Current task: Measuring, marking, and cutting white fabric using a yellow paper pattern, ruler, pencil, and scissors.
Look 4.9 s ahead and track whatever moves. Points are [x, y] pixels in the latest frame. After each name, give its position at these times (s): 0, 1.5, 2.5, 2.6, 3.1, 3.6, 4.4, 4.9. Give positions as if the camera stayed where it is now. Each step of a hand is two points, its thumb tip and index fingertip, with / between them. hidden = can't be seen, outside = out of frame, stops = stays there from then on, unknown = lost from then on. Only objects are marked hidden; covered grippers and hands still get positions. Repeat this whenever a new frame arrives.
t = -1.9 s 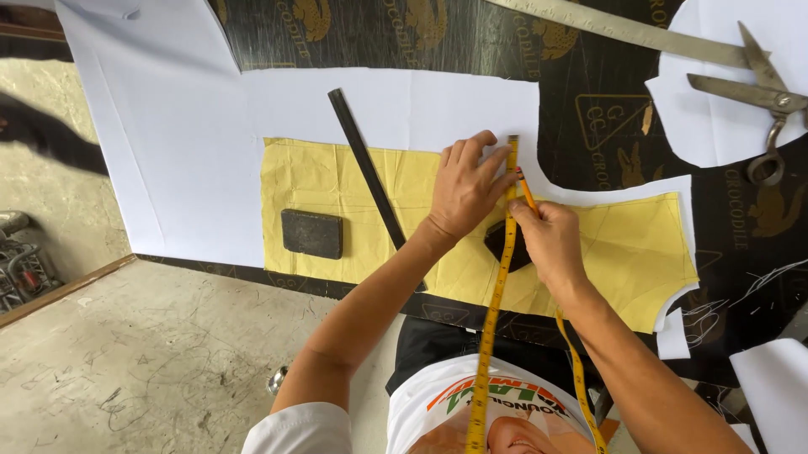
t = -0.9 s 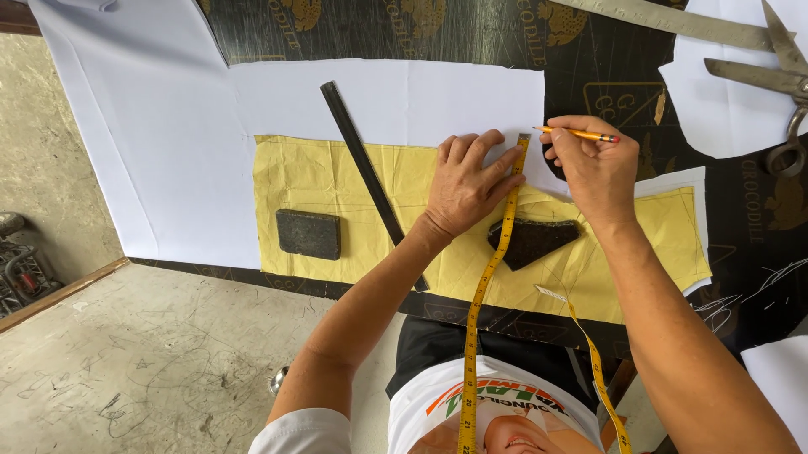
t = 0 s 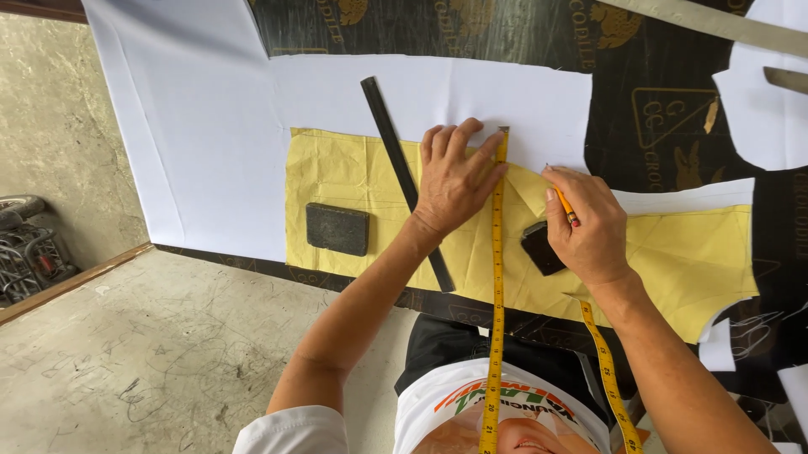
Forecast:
yellow pencil: [564, 202] [492, 133] [448, 201] [477, 207] [454, 152] [452, 153] [449, 166] [442, 148]
yellow tape measure: [497, 290] [437, 285] [340, 277] [329, 269] [331, 253] [348, 248] [354, 260] [375, 264]
long black bar: [404, 179] [404, 179] [446, 180] [476, 182] [490, 185] stops
yellow paper pattern: [505, 233] [505, 233] [505, 233] [505, 233] [505, 233] [505, 233] [505, 233] [470, 227]
left hand: [505, 166]/[500, 136] [466, 165]/[462, 139] [332, 170]/[316, 139] [367, 168]/[359, 137] [376, 145]/[364, 102] [379, 128]/[369, 86] [402, 131]/[407, 104] [316, 125]/[331, 110]
right hand: [547, 187]/[543, 174] [476, 134]/[473, 130] [440, 193]/[456, 174] [467, 196]/[483, 179] [458, 160]/[456, 144] [461, 156]/[456, 141] [455, 163]/[451, 155] [444, 152]/[440, 141]

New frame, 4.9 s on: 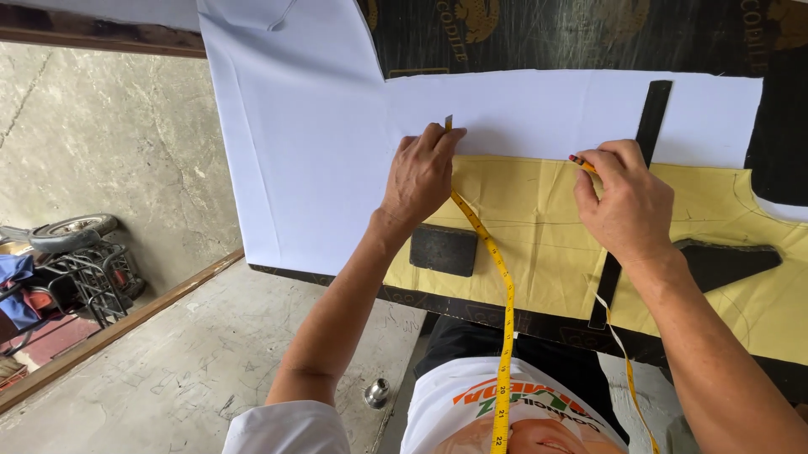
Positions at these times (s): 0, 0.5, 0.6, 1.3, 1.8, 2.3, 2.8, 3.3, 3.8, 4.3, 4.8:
yellow pencil: [585, 165] [569, 191] [568, 205] [628, 173] [566, 139] [553, 144] [538, 155] [502, 155] [452, 141] [436, 159] [407, 157]
yellow tape measure: [509, 288] [501, 307] [497, 307] [525, 295] [496, 290] [504, 287] [494, 284] [444, 269] [436, 260] [417, 261] [392, 253]
yellow paper pattern: [600, 246] [610, 261] [609, 262] [602, 261] [599, 260] [597, 260] [593, 262] [587, 248] stops
left hand: [446, 145]/[461, 130] [446, 231]/[469, 223] [448, 227]/[459, 215] [522, 185]/[523, 157] [519, 189]/[515, 156] [516, 189]/[513, 155] [502, 187]/[498, 152] [433, 175]/[431, 152] [415, 170]/[429, 151] [414, 171]/[418, 150] [382, 173]/[381, 146]
right hand: [587, 169]/[582, 158] [573, 192]/[565, 185] [578, 202]/[567, 197] [624, 158]/[590, 160] [551, 139]/[542, 132] [542, 143]/[535, 138] [527, 150]/[518, 146] [487, 155]/[485, 145] [441, 143]/[437, 135] [430, 156]/[420, 150] [398, 161]/[391, 152]

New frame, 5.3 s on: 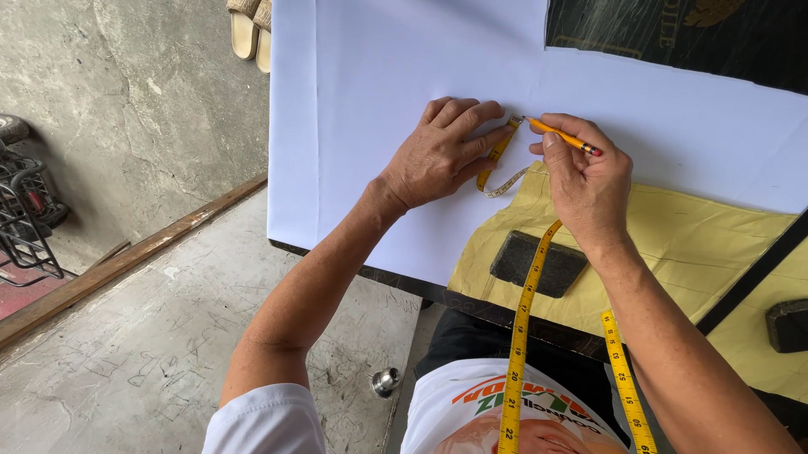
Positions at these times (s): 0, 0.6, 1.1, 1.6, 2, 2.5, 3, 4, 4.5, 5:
yellow pencil: [562, 136] [582, 193] outside outside outside outside outside [621, 97] [591, 112] [670, 151]
yellow tape measure: [530, 284] [522, 293] [386, 321] [689, 438] stops
long black bar: [755, 275] [755, 275] [755, 275] [755, 275] [780, 242] [729, 240] [660, 283] [647, 276] stops
curved metal ruler: hidden hidden outside outside outside outside [670, 195] [655, 166] [670, 170] [675, 164]
left hand: [497, 163]/[511, 131] [491, 162]/[504, 139] [313, 246]/[300, 240] [645, 282]/[658, 264] [790, 265]/[801, 231] [760, 260]/[747, 237] [669, 237]/[606, 221] [666, 160]/[572, 128] [668, 162]/[571, 127] [663, 156]/[569, 128]
right hand: [547, 138]/[540, 122] [568, 176]/[566, 184] outside outside outside outside [793, 224]/[788, 209] [609, 105]/[593, 102] [584, 119]/[564, 115] [705, 160]/[668, 154]

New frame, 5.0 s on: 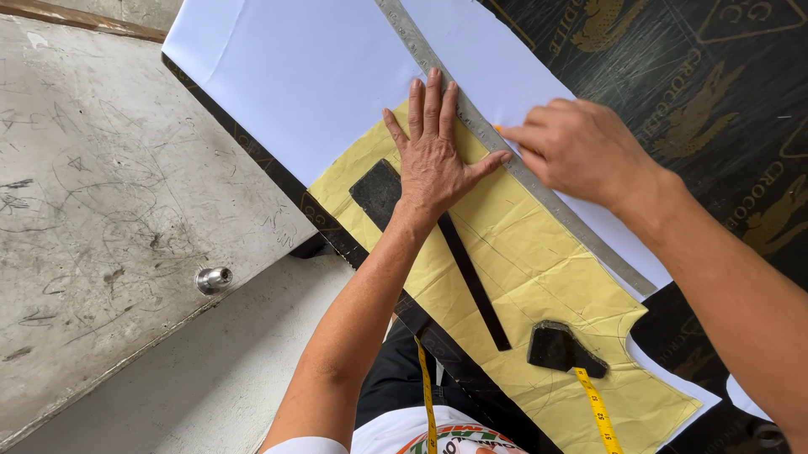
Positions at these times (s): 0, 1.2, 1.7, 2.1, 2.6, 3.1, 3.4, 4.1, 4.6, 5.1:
yellow pencil: [502, 130] [543, 167] [545, 169] [599, 234] [672, 321] [667, 300] [703, 306] hidden hidden hidden
curved metal ruler: [511, 161] [529, 182] [530, 187] [524, 182] [558, 223] [549, 217] [592, 182] hidden hidden outside
left hand: [510, 156]/[451, 83] [570, 219]/[515, 154] [572, 222]/[516, 154] [569, 221]/[516, 155] [563, 221]/[517, 158] [471, 137]/[507, 148] [591, 168]/[607, 185] [438, 316]/[447, 300] [352, 197]/[352, 165] [521, 295]/[551, 280]
right hand: [522, 151]/[500, 131] [557, 176]/[538, 167] [559, 178]/[539, 167] [563, 188]/[545, 178] [701, 351]/[685, 332] [706, 333]/[700, 319] [746, 358]/[740, 348] [660, 429]/[684, 435] [564, 426]/[616, 438] outside

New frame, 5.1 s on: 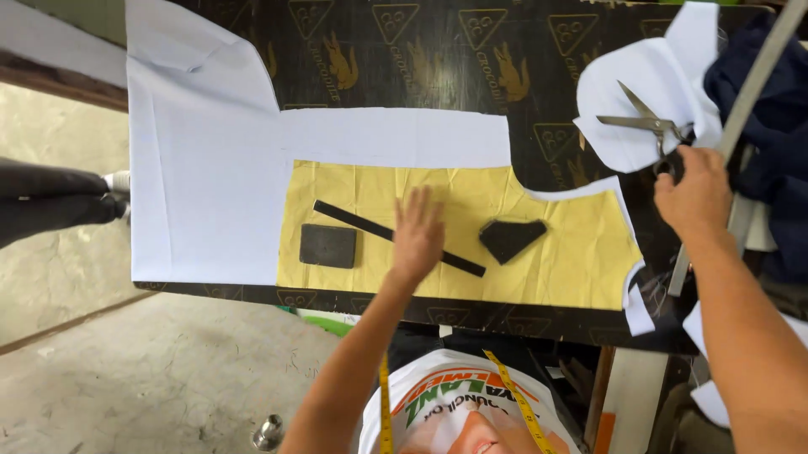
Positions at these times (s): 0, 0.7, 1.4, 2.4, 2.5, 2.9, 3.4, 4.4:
metal tailor scissors: [659, 127] [653, 129] [708, 138] [613, 168] [601, 166] [554, 145] [547, 141] [529, 148]
rounded white fabric scrap: [646, 98] [646, 98] [649, 116] [658, 118] stops
left hand: [435, 222]/[440, 198] [500, 191]/[473, 161] [522, 181]/[500, 151] [499, 185]/[462, 176] [505, 176]/[458, 170] [504, 172]/[462, 162] stops
right hand: [665, 176]/[680, 148] [670, 160]/[674, 147] [727, 152]/[715, 148] [633, 196]/[666, 190] [617, 193]/[656, 172] [574, 169]/[602, 141] [573, 165]/[593, 141] [549, 174]/[576, 144]

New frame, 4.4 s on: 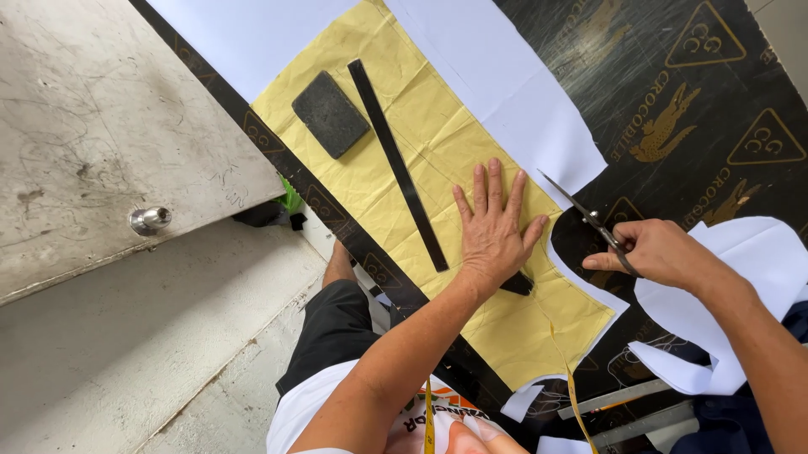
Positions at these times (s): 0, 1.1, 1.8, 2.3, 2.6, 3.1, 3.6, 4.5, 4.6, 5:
metal tailor scissors: [591, 219] [559, 179] [540, 160] [525, 144] [518, 131] [497, 109] [475, 88] [431, 41] [423, 33] [410, 14]
left hand: [546, 215]/[522, 167] [443, 94]/[414, 44] [425, 80]/[409, 37] [402, 56]/[395, 17] [401, 56]/[393, 15] [397, 60]/[388, 15] [396, 56]/outside [392, 53]/outside stops
right hand: [582, 261]/[634, 263] [547, 224]/[607, 217] [531, 207]/[588, 195] [514, 191]/[569, 180] [509, 179]/[567, 161] [489, 161]/[543, 134] [463, 138]/[521, 115] [418, 93]/[470, 73] [409, 85]/[461, 68] [397, 69]/[448, 54]

